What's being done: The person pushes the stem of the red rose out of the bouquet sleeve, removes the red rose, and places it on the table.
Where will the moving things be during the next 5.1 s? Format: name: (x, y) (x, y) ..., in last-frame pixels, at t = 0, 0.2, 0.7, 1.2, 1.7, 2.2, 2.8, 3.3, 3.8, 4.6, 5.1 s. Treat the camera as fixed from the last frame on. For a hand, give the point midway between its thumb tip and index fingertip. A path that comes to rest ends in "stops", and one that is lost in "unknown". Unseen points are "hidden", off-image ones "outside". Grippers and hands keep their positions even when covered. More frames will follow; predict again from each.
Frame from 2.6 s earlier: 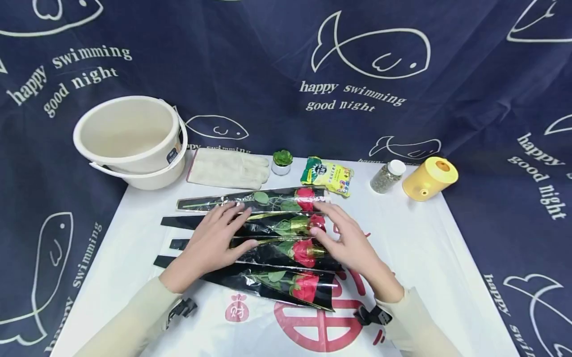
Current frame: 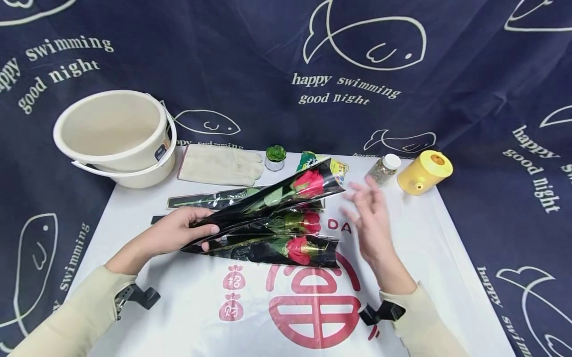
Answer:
red rose with green stem: (275, 197) (286, 200) (292, 199) (299, 201) (305, 202) (313, 202) (315, 202) (313, 200) (321, 199) (314, 202) (319, 199)
black plastic bouquet sleeve: (255, 207) (264, 209) (266, 209) (269, 213) (273, 218) (279, 220) (282, 220) (278, 219) (283, 215) (278, 212) (279, 213)
left hand: (225, 228) (231, 231) (239, 230) (244, 234) (249, 237) (249, 236) (252, 234) (257, 225) (253, 230) (244, 228) (249, 226)
right hand: (361, 186) (321, 207) (312, 202) (317, 198) (321, 196) (332, 192) (330, 195) (314, 201) (336, 193) (327, 196) (322, 194)

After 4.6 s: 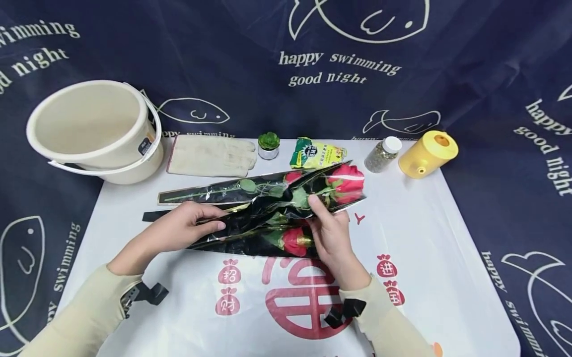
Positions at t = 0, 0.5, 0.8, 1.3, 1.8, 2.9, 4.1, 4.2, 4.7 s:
red rose with green stem: (307, 195) (311, 192) (320, 188) (318, 188) (318, 188) (310, 191) (324, 186) (325, 186) (329, 181)
left hand: (233, 225) (238, 223) (234, 224) (239, 220) (250, 228) (239, 225) stops
right hand: (320, 189) (315, 187) (333, 179) (343, 173) (350, 172) (338, 177) (347, 173) (347, 172) (355, 168)

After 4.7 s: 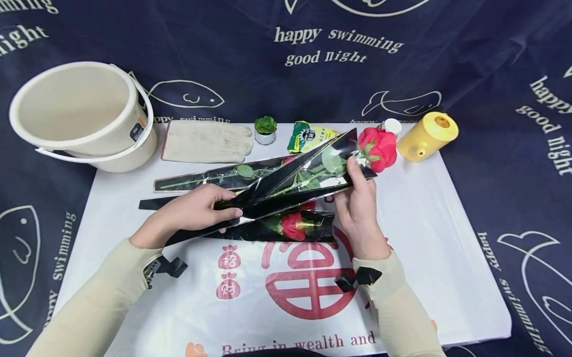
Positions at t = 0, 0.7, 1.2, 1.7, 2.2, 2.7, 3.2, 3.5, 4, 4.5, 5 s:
red rose with green stem: (328, 167) (328, 176) (333, 174) (313, 172) (304, 170) (305, 174) (308, 176) (312, 172) (364, 170) (393, 192) (394, 207)
black plastic bouquet sleeve: (273, 193) (270, 200) (273, 195) (266, 199) (259, 197) (259, 200) (260, 200) (258, 199) (244, 205) (243, 210) (238, 229)
left hand: (240, 217) (247, 216) (259, 206) (262, 209) (257, 207) (257, 210) (256, 212) (254, 212) (237, 222) (234, 230) (227, 245)
right hand: (355, 152) (340, 161) (338, 163) (325, 172) (344, 166) (343, 164) (339, 161) (347, 162) (402, 156) (423, 168) (400, 177)

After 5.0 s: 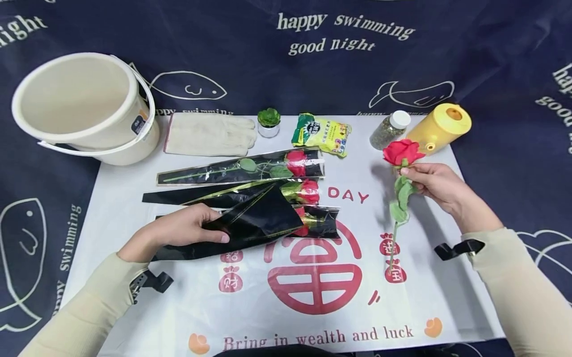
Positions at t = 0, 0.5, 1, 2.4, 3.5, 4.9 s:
black plastic bouquet sleeve: (240, 225) (239, 250) (243, 253) (247, 264) (244, 276) (244, 276)
red rose with green stem: (297, 223) (297, 223) (297, 223) (297, 223) (297, 223) (280, 189)
black and gold bouquet sleeve: (317, 222) (317, 222) (317, 222) (317, 222) (249, 219) (257, 202)
left hand: (228, 241) (234, 261) (240, 264) (234, 261) (230, 225) (246, 215)
right hand: (408, 172) (406, 178) (409, 179) (310, 250) (298, 236) (303, 202)

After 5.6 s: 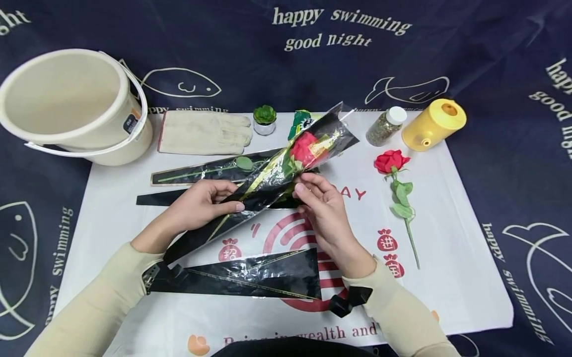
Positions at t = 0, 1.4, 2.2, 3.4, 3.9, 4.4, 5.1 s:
red rose with green stem: (284, 170) (296, 182) (305, 186) (316, 176) (310, 183) (317, 186) (330, 180)
black and gold bouquet sleeve: (262, 187) (270, 195) (274, 197) (279, 188) (273, 190) (272, 194) (281, 188)
left hand: (246, 205) (236, 220) (242, 206) (253, 208) (246, 205) (247, 210) (255, 206)
right hand: (305, 182) (313, 189) (310, 191) (329, 184) (319, 187) (312, 191) (324, 184)

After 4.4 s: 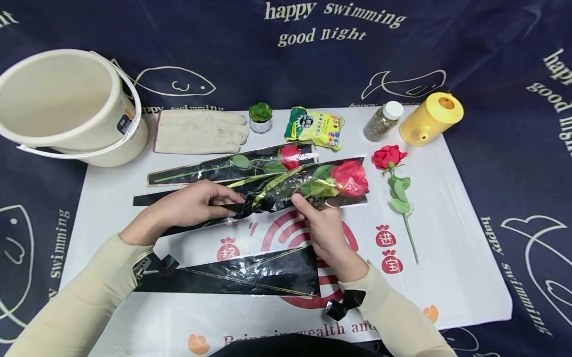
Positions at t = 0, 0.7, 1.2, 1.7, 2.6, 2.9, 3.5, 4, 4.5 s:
red rose with green stem: (313, 183) (326, 177) (324, 178) (331, 177) (318, 173) (318, 174) (316, 179) (315, 184) (310, 183)
black and gold bouquet sleeve: (268, 192) (276, 186) (276, 187) (274, 186) (270, 184) (268, 184) (265, 183) (258, 187) (256, 185)
left hand: (243, 209) (250, 204) (253, 200) (252, 206) (251, 201) (247, 201) (246, 202) (233, 200) (241, 195)
right hand: (307, 188) (320, 181) (312, 184) (315, 182) (339, 172) (335, 173) (318, 178) stops

